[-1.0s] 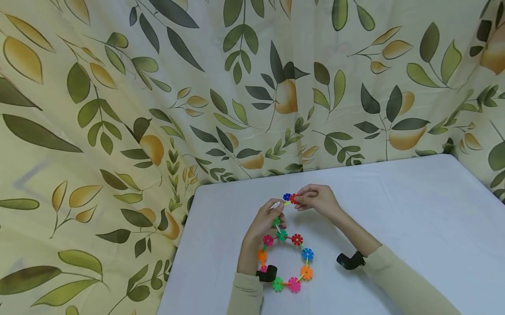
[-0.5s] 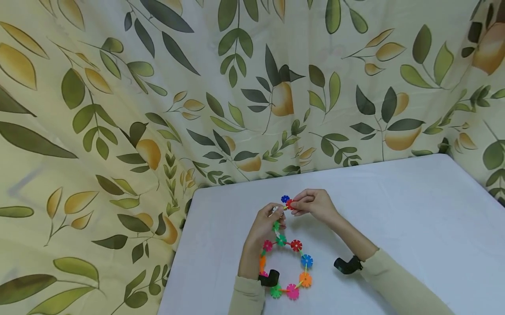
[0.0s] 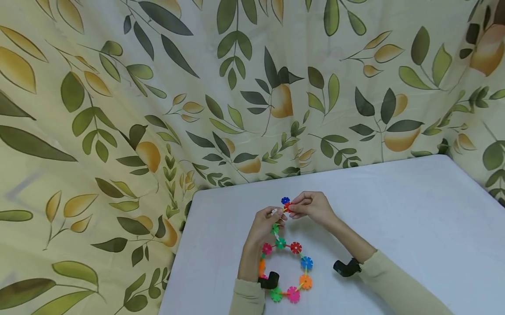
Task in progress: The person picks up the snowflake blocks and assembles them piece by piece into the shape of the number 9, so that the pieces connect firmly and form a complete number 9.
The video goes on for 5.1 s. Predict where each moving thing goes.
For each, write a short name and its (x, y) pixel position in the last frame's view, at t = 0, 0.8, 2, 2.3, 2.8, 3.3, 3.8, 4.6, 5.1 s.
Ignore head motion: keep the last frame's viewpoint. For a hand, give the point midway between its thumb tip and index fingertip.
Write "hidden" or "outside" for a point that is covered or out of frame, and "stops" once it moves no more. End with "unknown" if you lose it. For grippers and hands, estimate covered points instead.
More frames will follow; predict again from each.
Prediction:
dark blue snowflake block: (285, 200) (285, 200) (296, 203) (296, 205) (295, 208) (294, 210) (296, 211) hidden hidden
left hand: (292, 210) (291, 209) (292, 207) (292, 207) (292, 206) (292, 207) (295, 208) (295, 212) (275, 223)
right hand: (300, 206) (298, 201) (304, 204) (306, 206) (304, 208) (303, 211) (304, 213) (306, 213) (309, 212)

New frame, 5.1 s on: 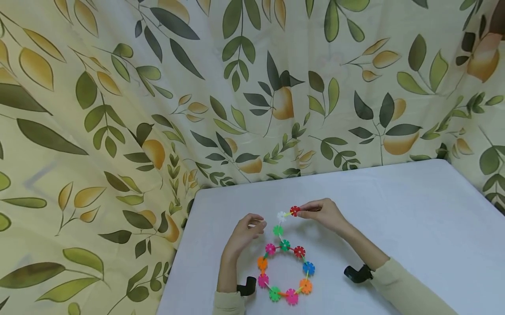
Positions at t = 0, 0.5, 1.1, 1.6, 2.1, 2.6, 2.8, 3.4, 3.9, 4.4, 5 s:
multicolored snowflake block assembly: (286, 262) (287, 262) (287, 261) (281, 251) (273, 235) (277, 218) (277, 213) (285, 204) (292, 203) (294, 203) (297, 202)
red snowflake block: (294, 211) (297, 212) (301, 213) (307, 212) (314, 214) (320, 216) (321, 217) (324, 224) (318, 235) (315, 240) (312, 239)
dark blue snowflake block: hidden hidden hidden hidden (316, 225) (318, 228) (318, 229) (319, 233) (312, 243) (307, 244) (303, 241)
left hand: (274, 221) (272, 266) (273, 273) (268, 257) (258, 231) (261, 212) (262, 206) (267, 193) (278, 184) (282, 180) (287, 179)
right hand: (307, 212) (310, 213) (312, 214) (317, 214) (321, 214) (324, 212) (326, 211) (328, 219) (324, 232) (326, 225) (325, 226)

